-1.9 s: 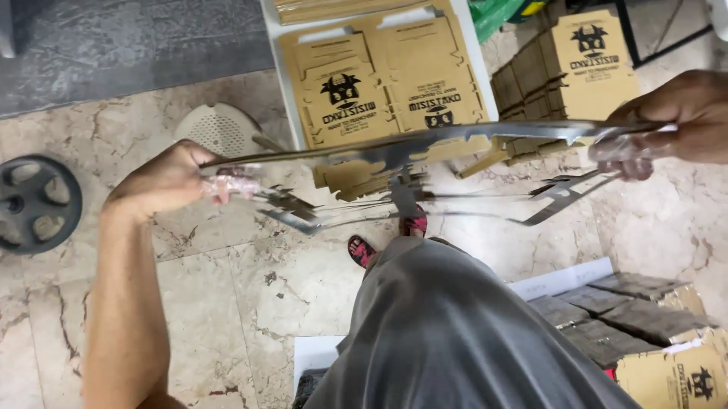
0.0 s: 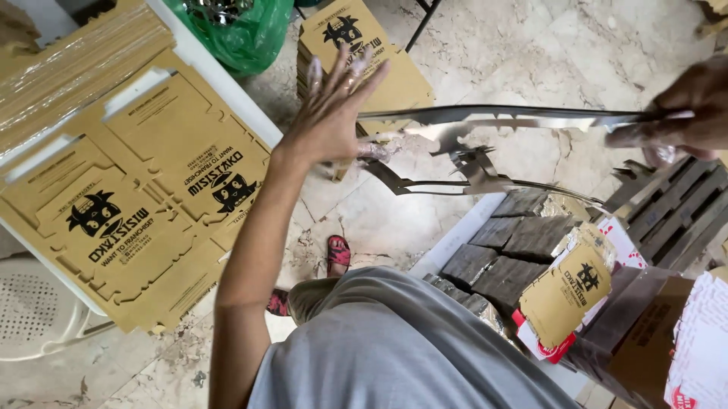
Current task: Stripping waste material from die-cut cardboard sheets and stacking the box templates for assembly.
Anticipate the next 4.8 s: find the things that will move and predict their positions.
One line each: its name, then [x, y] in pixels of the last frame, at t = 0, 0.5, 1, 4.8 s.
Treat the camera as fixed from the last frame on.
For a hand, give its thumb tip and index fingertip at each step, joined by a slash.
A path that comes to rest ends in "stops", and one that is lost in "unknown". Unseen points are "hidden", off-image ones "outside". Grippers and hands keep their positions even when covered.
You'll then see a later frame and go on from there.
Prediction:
die-cut cardboard waste frame: [472, 136] [510, 166] [470, 197] outside
left hand: [346, 141]/[389, 62] [378, 199]/[393, 195] [360, 229]/[371, 241] outside

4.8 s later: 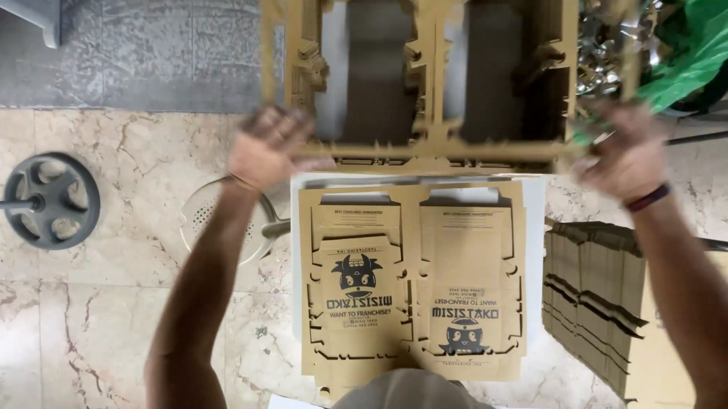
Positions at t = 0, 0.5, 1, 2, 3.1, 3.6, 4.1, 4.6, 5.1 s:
die-cut cardboard waste frame: [438, 62] [434, 91] [434, 96] [442, 91] [451, 95] [445, 91] [444, 92] [442, 98] [434, 106]
left hand: [335, 157]/[311, 122] [328, 176]/[328, 155] [328, 180]/[326, 152] [517, 165]/[518, 164] [521, 188]/[530, 157] [516, 178]/[524, 155] [432, 186]/[432, 130] [306, 124]/[298, 95] [337, 172]/[337, 150]
right hand: [612, 125]/[607, 119] [528, 199]/[532, 148] [562, 159]/[579, 139] [570, 169]/[583, 169] [569, 168]/[575, 151] [594, 137]/[575, 138] [579, 127]/[591, 115] [576, 141]/[585, 135] [531, 168]/[524, 158]

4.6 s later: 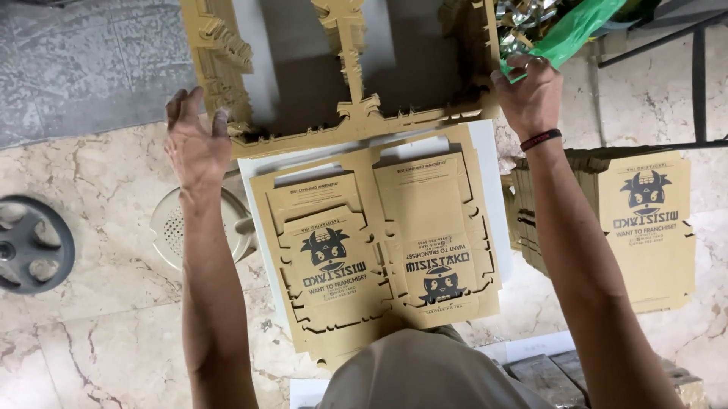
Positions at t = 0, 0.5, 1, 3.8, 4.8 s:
die-cut cardboard waste frame: [350, 57] [346, 67] [348, 71] hidden [407, 357]
left hand: [222, 115]/[204, 86] [270, 157]/[265, 134] [273, 162]/[267, 138] unknown
right hand: [498, 72]/[505, 64] [461, 109]/[452, 101] [470, 108]/[458, 95] [646, 86]/[646, 92] [592, 237]/[604, 243]

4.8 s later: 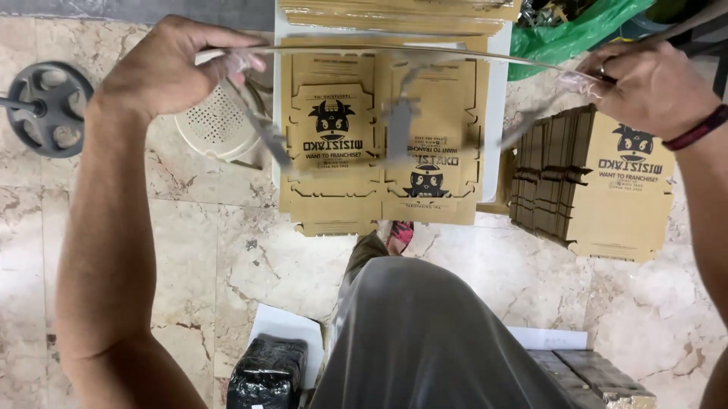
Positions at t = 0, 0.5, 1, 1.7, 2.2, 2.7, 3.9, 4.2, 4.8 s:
die-cut cardboard waste frame: [400, 102] [387, 122] [386, 122] [389, 125] [381, 125] [386, 122] [390, 126] [390, 122] [384, 122]
left hand: [243, 70]/[265, 66] [307, 197]/[321, 186] [304, 159]/[279, 132] [280, 151]/[277, 119] [291, 134]/[295, 114] [282, 135]/[296, 110] [281, 120]/[286, 121] [290, 114]/[291, 114] [288, 128]/[299, 101]
right hand: [587, 71]/[596, 83] [460, 201]/[465, 187] [480, 151]/[499, 141] [481, 151]/[494, 139] [473, 141]/[478, 108] [490, 135]/[473, 114] stops

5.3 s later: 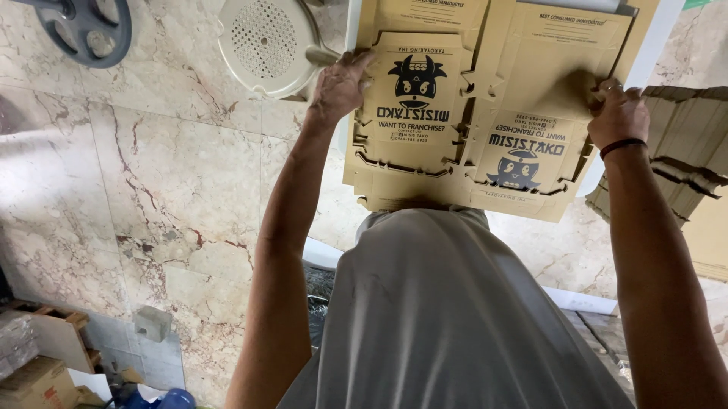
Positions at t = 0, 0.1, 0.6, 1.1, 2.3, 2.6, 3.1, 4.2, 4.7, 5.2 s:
foil-backed cardboard waste strip: hidden hidden hidden hidden hidden outside outside hidden outside [701, 266]
left hand: [368, 78]/[379, 53] [366, 75]/[378, 52] [346, 98]/[369, 69] [345, 80]/[370, 49] [359, 4]/outside outside outside outside outside [724, 304]/outside
right hand: [609, 116]/[600, 89] [610, 117]/[600, 90] [608, 115]/[600, 90] [611, 120]/[604, 87] [696, 41]/[693, 49] outside outside unknown

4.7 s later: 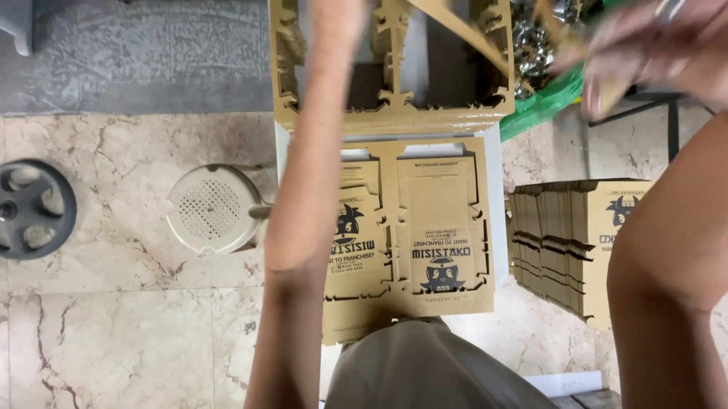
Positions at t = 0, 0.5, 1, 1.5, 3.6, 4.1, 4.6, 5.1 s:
foil-backed cardboard waste strip: [478, 40] [601, 326] [490, 328] [501, 368] hidden hidden hidden hidden
green plastic bag of scraps: [544, 68] [544, 68] [544, 68] [544, 68] hidden [507, 92] [542, 52] [594, 30]
left hand: [540, 48]/[546, 32] [607, 358]/[623, 327] [479, 299]/[479, 288] [518, 389]/[515, 384] [536, 143]/[524, 137] [544, 142]/[529, 134] [532, 155]/[522, 147] [537, 159]/[523, 153]
right hand: [580, 82]/[570, 74] [672, 314]/[659, 296] [562, 321]/[511, 320] [495, 337]/[485, 331] unknown

